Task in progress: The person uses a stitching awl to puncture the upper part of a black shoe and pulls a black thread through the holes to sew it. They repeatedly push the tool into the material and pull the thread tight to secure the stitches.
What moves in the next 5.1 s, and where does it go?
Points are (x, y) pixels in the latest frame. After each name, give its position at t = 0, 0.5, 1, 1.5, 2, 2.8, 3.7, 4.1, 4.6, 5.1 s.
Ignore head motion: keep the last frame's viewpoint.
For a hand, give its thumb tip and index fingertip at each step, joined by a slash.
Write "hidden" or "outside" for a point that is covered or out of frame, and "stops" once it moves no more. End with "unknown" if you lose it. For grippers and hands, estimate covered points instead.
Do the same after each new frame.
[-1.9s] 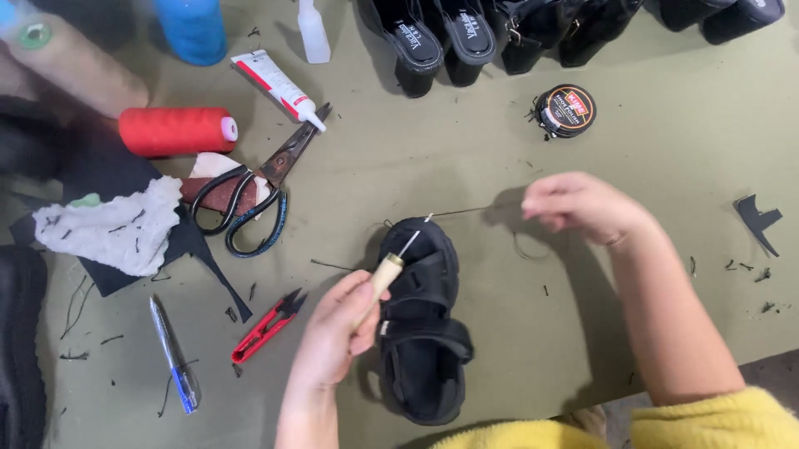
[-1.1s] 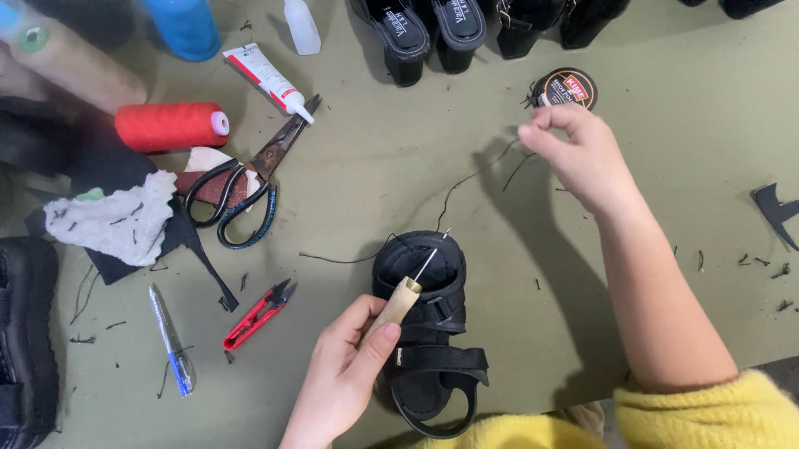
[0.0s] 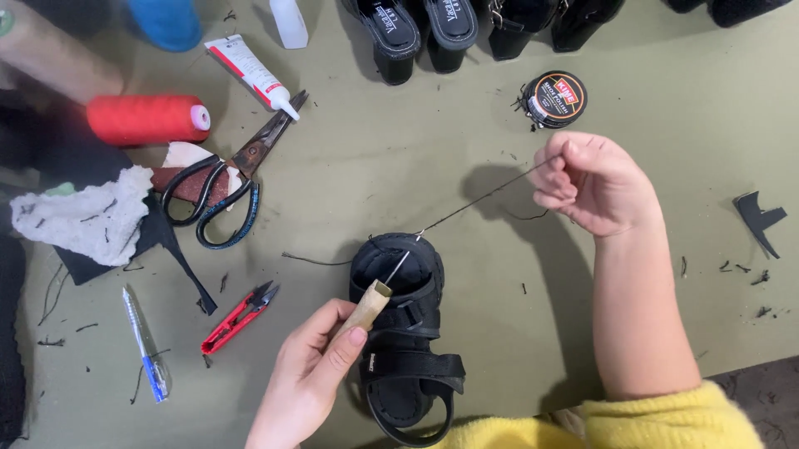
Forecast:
black strap sandal: (403, 335) (403, 332) (408, 339) (405, 340) (412, 342) (399, 337) (392, 272) (400, 260) stops
wooden-handled stitching awl: (376, 296) (380, 292) (387, 306) (386, 307) (393, 312) (375, 308) (376, 255) (382, 246) (386, 237) (385, 240)
black sewing thread: (481, 198) (473, 197) (444, 240) (431, 232) (433, 242) (415, 237) (405, 175) (416, 148) (417, 149) (410, 150)
left hand: (363, 328)/(365, 340) (366, 325)/(368, 338) (376, 344)/(378, 349) (376, 344)/(378, 347) (380, 350)/(383, 349) (358, 343)/(365, 349) (371, 302)/(366, 289) (380, 291)/(372, 271) (380, 279)/(380, 275) (373, 279)/(381, 284)
right hand: (564, 151)/(564, 171) (572, 108)/(566, 112) (451, 218)/(438, 218) (438, 248)/(432, 237) (445, 257)/(450, 250) (432, 257)/(433, 247) (402, 198)/(418, 188) (406, 191)/(423, 181) (420, 179)/(435, 175) (415, 180)/(427, 175)

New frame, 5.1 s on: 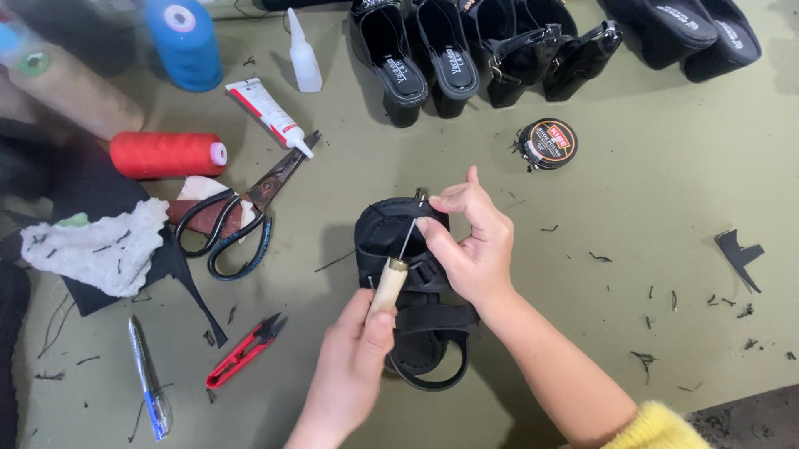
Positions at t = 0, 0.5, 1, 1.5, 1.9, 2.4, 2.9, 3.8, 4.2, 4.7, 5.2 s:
black strap sandal: (413, 291) (409, 292) (405, 294) (403, 294) (425, 279) (412, 296) (403, 310) (403, 320) (404, 309) (407, 315) (410, 313)
wooden-handled stitching awl: (393, 273) (384, 274) (383, 279) (377, 281) (393, 324) (368, 327) (347, 331) (312, 335) (322, 346) (316, 332) (311, 333)
black sewing thread: (421, 191) (412, 191) (405, 192) (398, 192) (350, 256) (338, 254) (326, 265) (315, 280) (320, 273) stops
left hand: (383, 311)/(389, 316) (361, 303)/(391, 321) (375, 320)/(383, 323) (382, 329)/(364, 317) (377, 347)/(393, 364) (355, 368)/(362, 384) (335, 374)/(340, 392) (299, 389)/(305, 373) (302, 396)/(306, 383) (293, 378)/(297, 362) (296, 386)/(295, 362)
right hand: (425, 218)/(436, 214) (417, 216)/(428, 213) (413, 219)/(424, 215) (407, 219)/(417, 213) (445, 199)/(451, 196) (430, 223)/(444, 215) (417, 243)/(437, 233) (417, 249)/(407, 225) (401, 244)/(410, 219) (400, 244)/(411, 224) (407, 243)/(414, 221)

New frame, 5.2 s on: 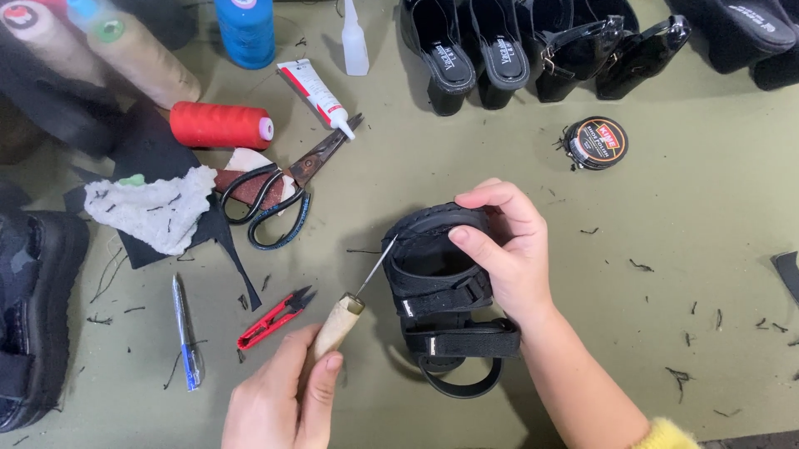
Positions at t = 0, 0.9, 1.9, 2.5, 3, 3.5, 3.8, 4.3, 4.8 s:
black strap sandal: (449, 299) (444, 305) (445, 308) (444, 308) (451, 303) (451, 324) (458, 328) (430, 320) (431, 324)
wooden-handled stitching awl: (347, 309) (325, 308) (320, 300) (333, 299) (297, 324) (332, 240) (371, 232) (340, 246) (338, 257)
black sewing thread: (365, 252) (363, 253) (365, 254) (365, 256) (375, 289) (449, 254) (483, 237) (447, 225) (448, 221)
left hand: (330, 358)/(329, 336) (294, 341)/(305, 323) (286, 327)/(301, 311) (298, 320)/(314, 314) (261, 340)/(301, 321) (368, 277)/(357, 261) (426, 288)/(400, 268) (404, 291)/(375, 276) (404, 289)/(372, 283)
right hand: (452, 230)/(461, 208) (451, 242)/(459, 219) (447, 246)/(453, 224) (443, 247)/(449, 225) (455, 236)/(461, 216) (472, 256)/(501, 230) (504, 260)/(501, 244) (470, 226)/(460, 232) (485, 201)/(475, 212)

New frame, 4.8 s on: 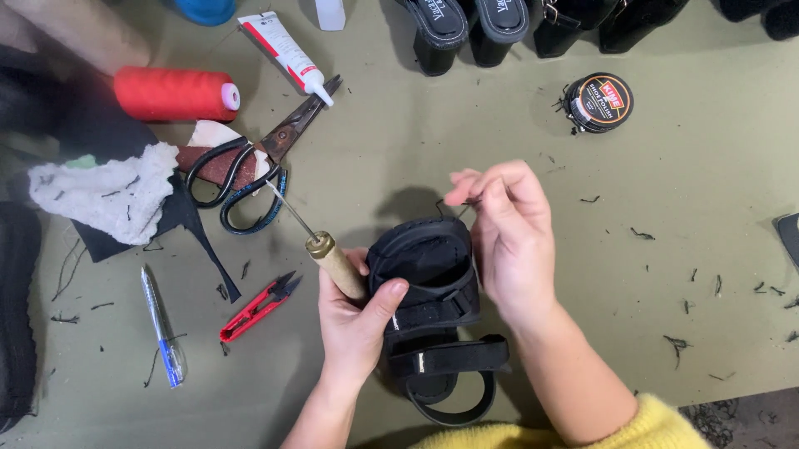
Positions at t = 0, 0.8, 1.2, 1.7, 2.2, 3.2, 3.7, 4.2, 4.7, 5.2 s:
black strap sandal: (431, 321) (425, 316) (422, 309) (440, 315) (438, 327) (440, 334) stops
wooden-handled stitching awl: (323, 251) (309, 260) (307, 260) (356, 294) (357, 303) (352, 299) (353, 304) (354, 307) (358, 307) (314, 301)
black sewing thread: (449, 210) (441, 202) (438, 204) (431, 208) (437, 214) (435, 227) stops
left hand: (399, 284)/(364, 277) (386, 277)/(353, 278) (377, 272)/(351, 276) (362, 317)/(327, 320) (364, 322)/(307, 345) (350, 318)/(299, 347) (353, 325)/(294, 351) (354, 328)/(293, 354) (355, 329)/(295, 355) (318, 325)/(277, 361)
right hand: (493, 185)/(481, 197) (490, 131)/(478, 153) (483, 153)/(468, 169) (463, 213)/(480, 189) (478, 221)/(490, 205) (477, 231)/(485, 216) (478, 232)/(486, 217) stops

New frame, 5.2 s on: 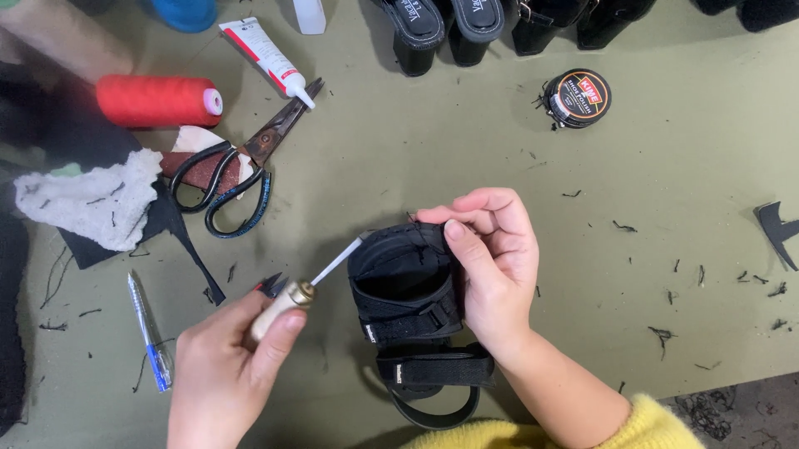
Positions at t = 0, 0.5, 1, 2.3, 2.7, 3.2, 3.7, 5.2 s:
black strap sandal: (413, 324) (411, 335) (412, 329) (417, 317) (427, 311) (421, 310) (419, 311) (392, 337)
wooden-handled stitching awl: (296, 297) (324, 308) (292, 266) (325, 234) (269, 271) (186, 371) (475, 419) (291, 218)
black sewing thread: (409, 218) (401, 226) (406, 222) (389, 235) (356, 273) (346, 337) (419, 314) (434, 245)
left hand: (299, 320)/(260, 357) (320, 330)/(272, 360) (334, 301)/(318, 278) (364, 247)/(355, 250) (330, 302)/(302, 315) (294, 409)/(254, 412) outside/(442, 433) (340, 250)/(336, 257)
right hand: (453, 225)/(459, 213) (448, 238)/(454, 225) (461, 228)/(460, 216) (453, 213)/(466, 198) (465, 206)/(476, 195) (461, 204)/(462, 203) (465, 214)/(455, 205) (419, 257)/(425, 228)

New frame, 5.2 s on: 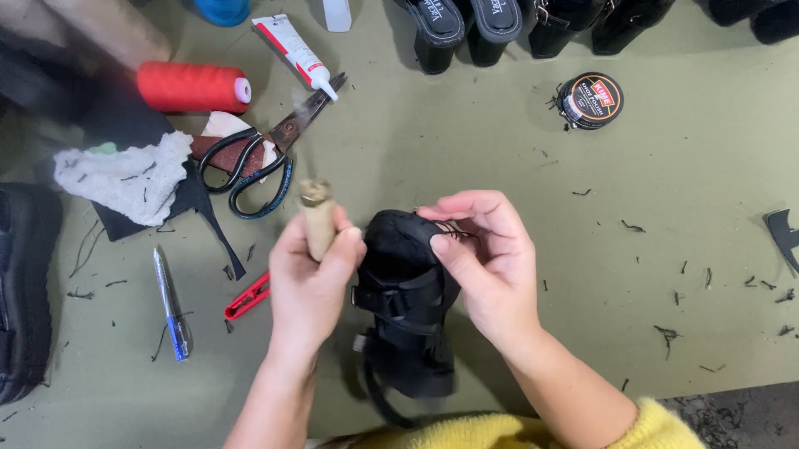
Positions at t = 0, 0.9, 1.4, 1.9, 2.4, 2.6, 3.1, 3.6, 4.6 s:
black strap sandal: (407, 314) (405, 321) (403, 321) (404, 322) (410, 310) (413, 295) (410, 294) (407, 298) (407, 313)
wooden-handled stitching awl: (316, 200) (389, 212) (393, 215) (390, 223) (360, 195) (356, 194) (355, 193) (347, 193) (377, 227)
black sewing thread: (451, 229) (444, 230) (445, 231) (444, 233) (442, 211) (429, 199) (415, 193) (451, 188) (444, 220)
left hand: (360, 233)/(356, 239) (387, 250)/(348, 272) (384, 247)/(351, 271) (388, 247)/(375, 256) (375, 233)/(367, 226) (386, 232)/(363, 233) (379, 227)/(366, 225) (378, 229)/(360, 235) (385, 248)/(373, 248)
right hand: (436, 240)/(443, 213) (432, 241)/(438, 212) (432, 242)/(437, 213) (430, 243)/(435, 214) (440, 224)/(452, 189) (445, 218)/(449, 212) (409, 244)/(418, 249) (494, 157)/(490, 175) (417, 223)/(443, 222)

